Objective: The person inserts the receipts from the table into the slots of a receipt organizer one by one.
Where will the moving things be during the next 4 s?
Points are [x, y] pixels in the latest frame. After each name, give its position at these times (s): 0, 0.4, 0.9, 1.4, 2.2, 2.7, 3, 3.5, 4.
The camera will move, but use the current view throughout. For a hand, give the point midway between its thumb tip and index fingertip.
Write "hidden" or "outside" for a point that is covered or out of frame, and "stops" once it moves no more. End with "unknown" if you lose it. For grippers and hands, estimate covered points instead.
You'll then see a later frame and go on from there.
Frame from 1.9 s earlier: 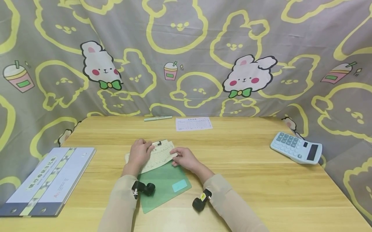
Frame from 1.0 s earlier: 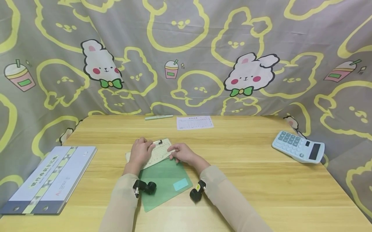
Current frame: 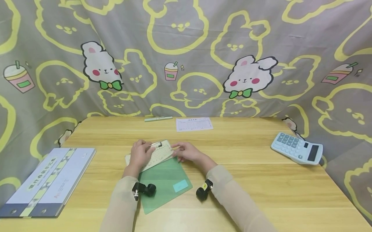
white receipt: [194, 124] [194, 124] [194, 124] [193, 124] [195, 128] [197, 132] stops
right hand: [172, 151] [187, 131] [201, 117] [204, 121] [203, 131] [205, 135] [205, 136] [207, 132] [210, 133]

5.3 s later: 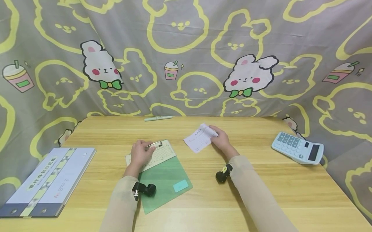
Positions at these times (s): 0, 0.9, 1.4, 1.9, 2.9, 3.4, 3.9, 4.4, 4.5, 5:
white receipt: [201, 138] [202, 137] [203, 137] [206, 139] [203, 144] [202, 147] [204, 147] [204, 145] [203, 144] [199, 141]
right hand: [212, 133] [214, 131] [216, 131] [220, 132] [220, 138] [218, 144] [220, 145] [221, 143] [220, 143] [215, 140]

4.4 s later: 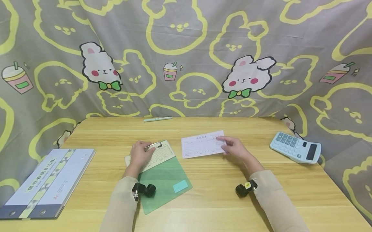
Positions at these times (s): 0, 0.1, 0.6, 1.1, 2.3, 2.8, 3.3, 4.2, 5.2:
white receipt: [203, 145] [202, 144] [198, 142] [183, 140] [171, 158] [163, 161] [161, 162] [157, 161] [156, 160]
right hand: [220, 144] [219, 143] [214, 141] [202, 138] [187, 153] [179, 155] [176, 156] [172, 158] [173, 157]

